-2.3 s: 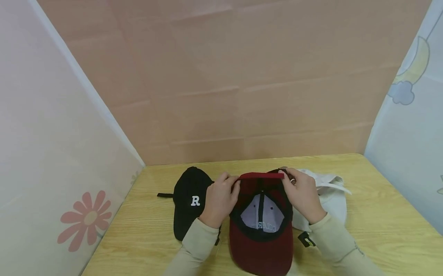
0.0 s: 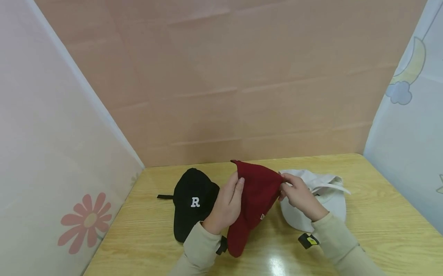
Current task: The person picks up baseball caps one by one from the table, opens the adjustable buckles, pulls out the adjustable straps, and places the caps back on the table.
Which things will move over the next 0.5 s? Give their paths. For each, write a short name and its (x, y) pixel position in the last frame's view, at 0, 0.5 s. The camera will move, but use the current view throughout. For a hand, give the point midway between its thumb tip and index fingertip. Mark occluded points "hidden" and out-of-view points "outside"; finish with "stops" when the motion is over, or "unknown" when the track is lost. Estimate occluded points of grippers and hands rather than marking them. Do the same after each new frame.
left hand: (252, 182) (238, 178)

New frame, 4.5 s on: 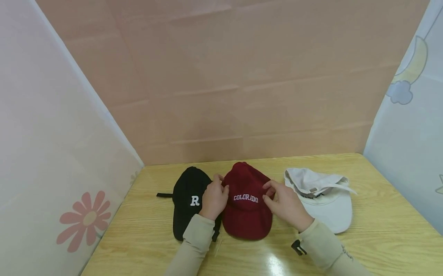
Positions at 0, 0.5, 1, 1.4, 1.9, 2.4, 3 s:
white Colorado baseball cap: (321, 199) (321, 199) (321, 199) (321, 199) (320, 199) (318, 197) (307, 210)
left hand: (229, 184) (231, 188) (236, 195) (242, 206) (244, 211) (246, 212) (249, 206)
right hand: (268, 195) (265, 204) (271, 198) (290, 191) (317, 193) (319, 187) (316, 170)

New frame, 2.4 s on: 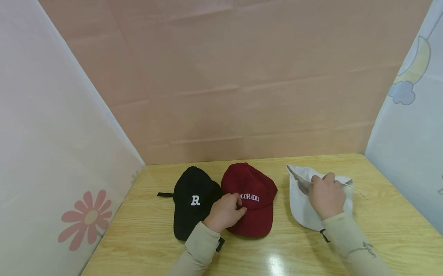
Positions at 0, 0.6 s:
white Colorado baseball cap: (319, 198) (307, 210)
right hand: (320, 187) (317, 170)

